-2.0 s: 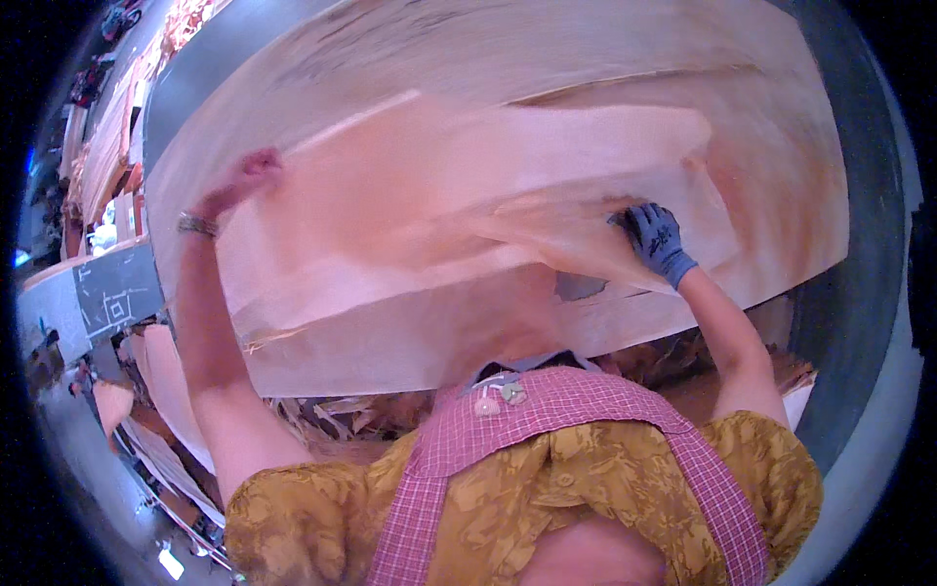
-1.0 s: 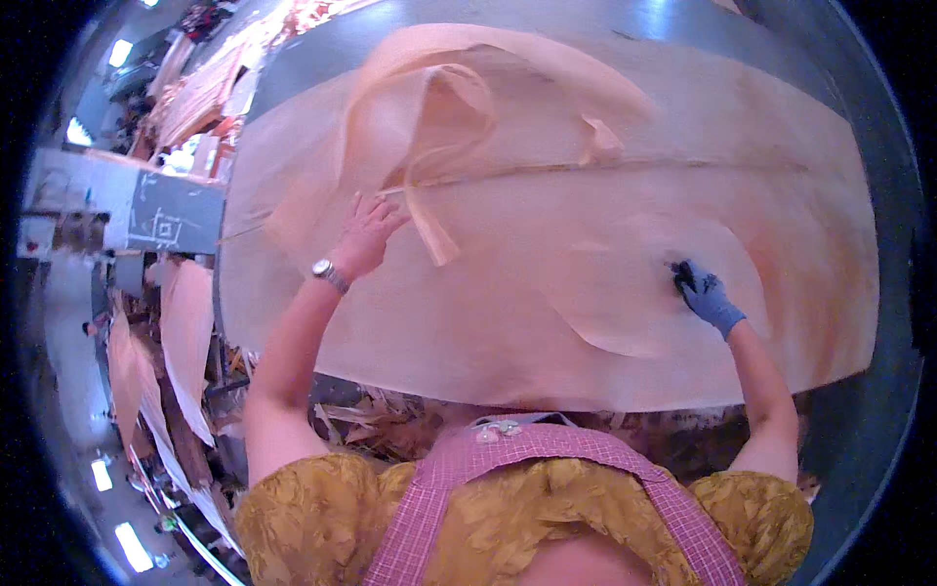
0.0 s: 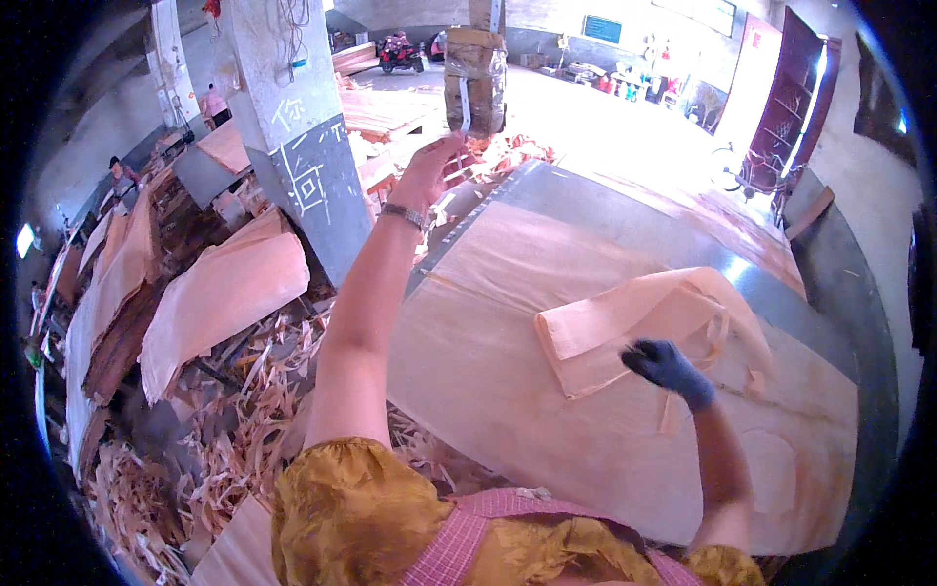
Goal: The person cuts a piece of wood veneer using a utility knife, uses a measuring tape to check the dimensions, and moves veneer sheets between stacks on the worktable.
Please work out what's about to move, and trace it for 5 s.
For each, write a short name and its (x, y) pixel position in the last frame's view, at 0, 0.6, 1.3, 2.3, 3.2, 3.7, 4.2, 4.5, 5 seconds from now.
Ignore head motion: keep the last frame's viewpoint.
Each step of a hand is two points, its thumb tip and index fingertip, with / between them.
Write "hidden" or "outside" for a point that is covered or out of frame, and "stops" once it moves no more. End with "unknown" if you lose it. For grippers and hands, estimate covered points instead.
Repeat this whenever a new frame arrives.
utility knife: (632, 352) (466, 125) (444, 185) (701, 401) (716, 519) (715, 516) (767, 541) (755, 544) (786, 528)
white tape strip: (466, 110) (425, 150) (433, 275) (601, 468) (705, 492) (711, 497) (759, 529) (756, 537) (762, 549)
left hand: (461, 133)/(468, 143) (419, 199)/(422, 206) (424, 347)/(431, 354) (533, 324)/(515, 330) (712, 450)/(707, 444) (694, 489)/(709, 476) (737, 533)/(751, 520) (746, 543)/(760, 529) (779, 532)/(790, 519)
right hand: (633, 355)/(640, 357) (452, 139)/(475, 133) (445, 178)/(443, 173) (658, 410)/(651, 403) (708, 519)/(701, 518) (715, 519)/(714, 519) (760, 545)/(755, 546) (755, 548)/(756, 544) (780, 531)/(776, 530)

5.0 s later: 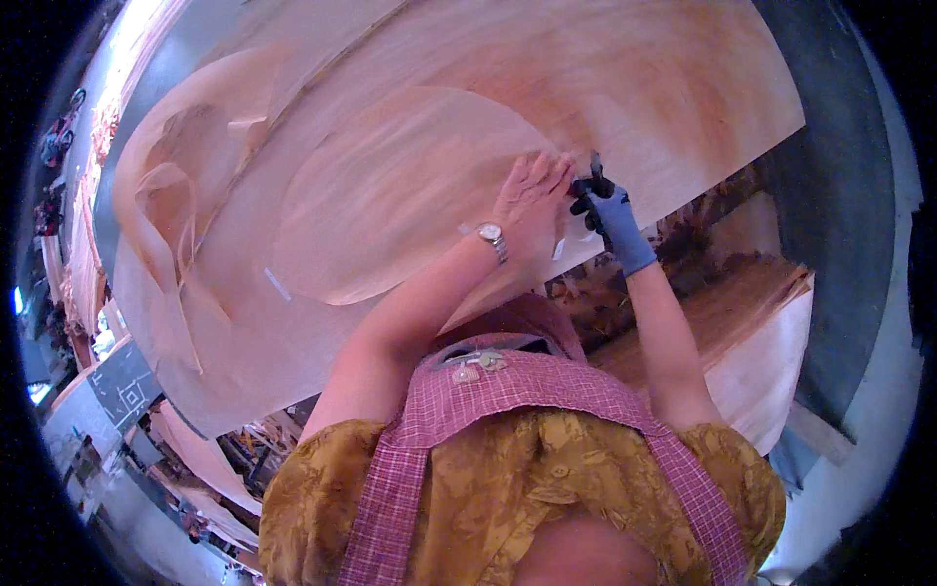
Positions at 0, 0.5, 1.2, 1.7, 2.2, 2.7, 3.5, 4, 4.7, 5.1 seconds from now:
utility knife: (596, 170) (508, 90) (408, 98) (333, 278) (572, 79) (692, 166) (376, 35) (279, 180) (276, 281) (409, 131)
large rectangular veneer sheet: (381, 168) (381, 168) (381, 168) (381, 168) (317, 148) (365, 217) (185, 313) stops
veneer sheet with curved cutout: (161, 161) (161, 161) (161, 161) (161, 161) (161, 161) (161, 161) (254, 227) (265, 226) (278, 265) (271, 271)
white tape strip: (561, 243) (499, 111) (400, 126) (316, 361) (325, 385) (396, 467) (206, 393) (205, 348) (174, 420) (181, 381)
left hand: (561, 209)/(571, 170) (445, 161)/(440, 131) (391, 142)/(378, 112) (289, 196)/(265, 181) (260, 296)/(237, 296) (348, 349)/(318, 343) (183, 300)/(151, 281) (177, 267)/(152, 259) (157, 327)/(158, 322) (170, 279)/(170, 275)
right hand: (582, 187)/(573, 184) (494, 109)/(504, 112) (398, 125)/(410, 129) (326, 283)/(308, 267) (574, 86)/(575, 59) (686, 159)/(686, 139) (372, 57)/(383, 44) (282, 193)/(287, 164) (284, 330)/(290, 285) (406, 169)/(430, 145)

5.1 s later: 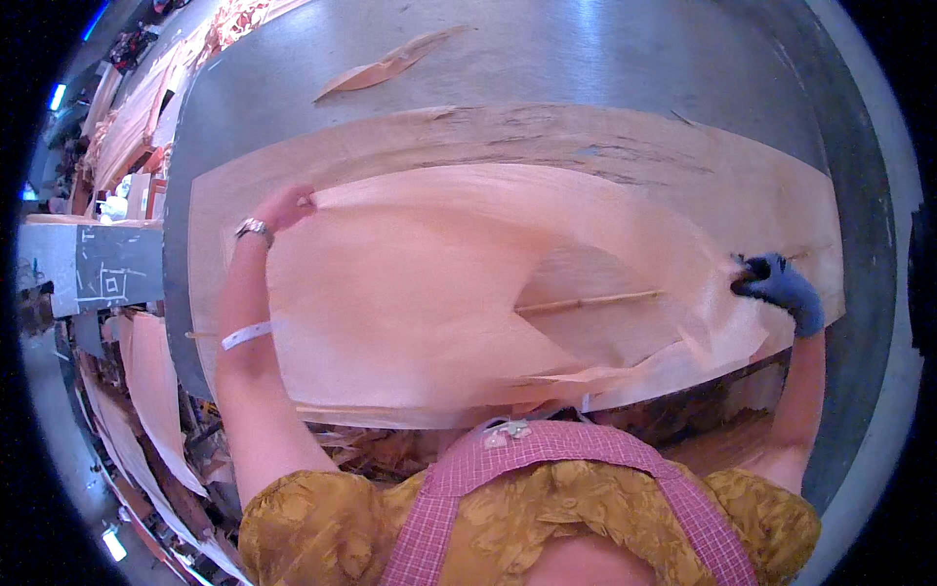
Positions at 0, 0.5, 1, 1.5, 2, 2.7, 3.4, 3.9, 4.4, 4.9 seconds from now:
utility knife: (744, 268) (763, 181) (702, 167) (703, 152) (710, 155) (664, 126) (422, 134) (514, 211) (629, 218) (720, 150)
veneer sheet with curved cutout: (447, 278) (512, 239) (526, 220) (528, 219) (536, 246) stops
white tape strip: (247, 334) (344, 242) (366, 236) (375, 231) (384, 272) (398, 309) (419, 281) (440, 313) (458, 331) (460, 350)
left hand: (311, 208)/(310, 204) (429, 139)/(423, 136) (454, 124)/(448, 121) (467, 119)/(459, 110) (483, 128)/(471, 102) (426, 157)/(396, 140) (413, 146)/(404, 127) (477, 167)/(458, 144) (520, 200)/(498, 153) (503, 214)/(486, 162)
right hand: (739, 290)/(744, 281) (765, 192)/(772, 182) (706, 169)/(711, 152) (705, 155)/(712, 136) (711, 158)/(720, 142) (666, 136)/(664, 120) (434, 145)/(436, 134) (533, 222)/(535, 211) (647, 219)/(644, 216) (731, 152)/(725, 150)

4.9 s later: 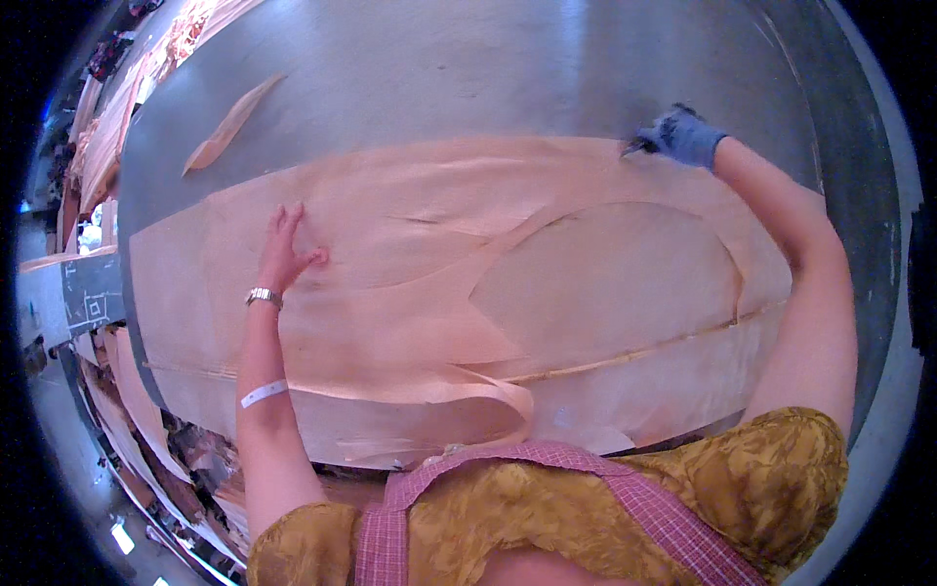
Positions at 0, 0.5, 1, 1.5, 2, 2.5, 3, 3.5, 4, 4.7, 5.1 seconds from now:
utility knife: (635, 146) (465, 321) (449, 446) (305, 296) (307, 315) (365, 357) (497, 280) (493, 299) (623, 296) (713, 224) (655, 196)
veneer sheet with curved cutout: (410, 278) (410, 278) (364, 345) (385, 401) stops
white tape strip: (265, 393) (272, 372) (293, 315) (309, 289) (247, 343) (299, 375) (431, 282) (444, 302) (589, 305) (666, 217) (625, 193)
pointed veneer scrap: hidden hidden hidden hidden hidden hidden hidden hidden (714, 212) (637, 264) (634, 275)
left hand: (320, 258)/(299, 206) (334, 243)/(314, 193) (364, 211)/(349, 185) (356, 196)/(348, 186) (370, 186)/(362, 175) (348, 199)/(341, 184) (411, 273)/(416, 251) (433, 301)/(443, 274) (567, 237)/(582, 203) (618, 256)/(633, 236) (599, 200)/(616, 173)
right hand: (651, 149)/(645, 145) (480, 351)/(466, 283) (450, 456)/(452, 442) (293, 314)/(290, 303) (291, 342)/(292, 325) (351, 387)/(363, 385) (473, 294)/(470, 290) (470, 311)/(474, 312) (602, 311)/(599, 318) (679, 233)/(671, 224) (636, 206)/(630, 208)

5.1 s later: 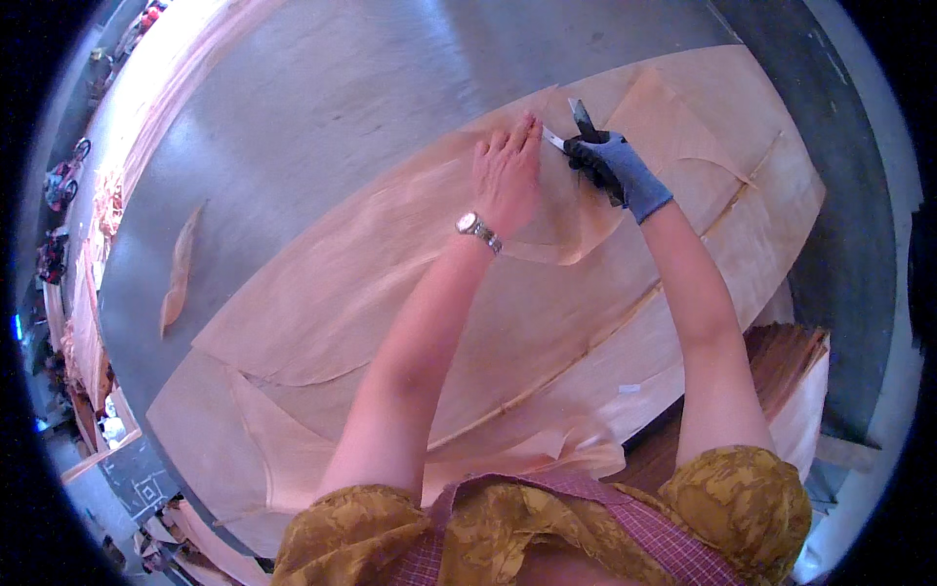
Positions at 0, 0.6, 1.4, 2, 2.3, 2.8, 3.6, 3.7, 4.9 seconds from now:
utility knife: (584, 125) (547, 128) (211, 303) (260, 342) (321, 448) (469, 564) (277, 539) (275, 539) (289, 570)
large rectangular veneer sheet: (512, 300) (512, 300) (512, 300) (512, 300) (512, 300) (512, 300) (512, 300) (512, 300) (244, 556)
veneer sheet with curved cutout: (454, 461) (454, 461) (454, 461) (454, 461) (349, 413) (482, 510) (394, 554) stops
white tape strip: (553, 138) (518, 160) (209, 352) (217, 352) (217, 352) (217, 352) hidden hidden hidden
long thin veneer strip: (556, 375) (556, 375) (556, 375) (556, 375) (556, 375) (556, 375) (556, 375) (556, 375) (312, 561)
left hand: (534, 160)/(535, 126) (398, 245)/(378, 211) (238, 362)/(211, 351) (246, 340)/(229, 328) (214, 399)/(201, 387) (215, 461)/(199, 449) (241, 511)/(237, 503) (244, 516)/(241, 508) (200, 527)/(197, 515)
right hand: (573, 144)/(568, 151) (537, 159)/(540, 165) (221, 324)/(225, 313) (266, 362)/(261, 333) (333, 456)/(326, 446) (468, 565)/(470, 562) (269, 541)/(270, 533) (268, 541)/(268, 531) (283, 567)/(290, 565)

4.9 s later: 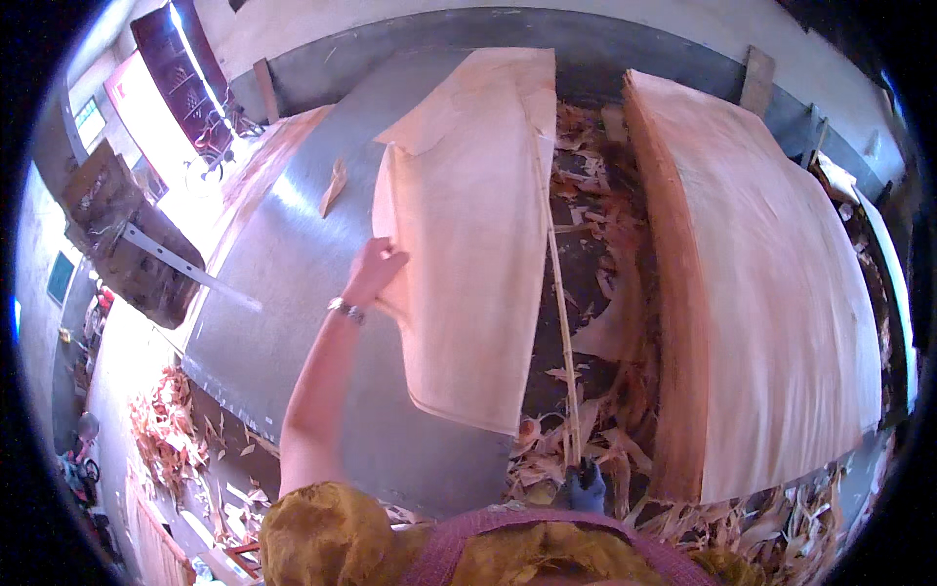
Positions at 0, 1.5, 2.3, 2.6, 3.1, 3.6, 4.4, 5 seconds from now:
utility knife: (584, 469) (574, 386) (604, 411) (611, 409) (655, 415) (819, 450) (890, 398) (874, 419)
large rectangular veneer sheet: (468, 234) (539, 239) (588, 257) (589, 262) (592, 254) (680, 284) (764, 281) (758, 308)
left hand: (400, 257)/(393, 255) (632, 314)/(624, 308) (662, 343)/(652, 337) (669, 354)/(660, 349) (685, 329)/(678, 325) (585, 434)/(574, 444) (715, 408)/(714, 410) (730, 456)/(728, 460)
right hand: (571, 470)/(576, 459) (562, 392)/(563, 381) (593, 407)/(588, 412) (598, 409)/(594, 414) (656, 407)/(647, 410) (818, 451)/(813, 462) (887, 400)/(883, 400) (872, 419)/(868, 421)

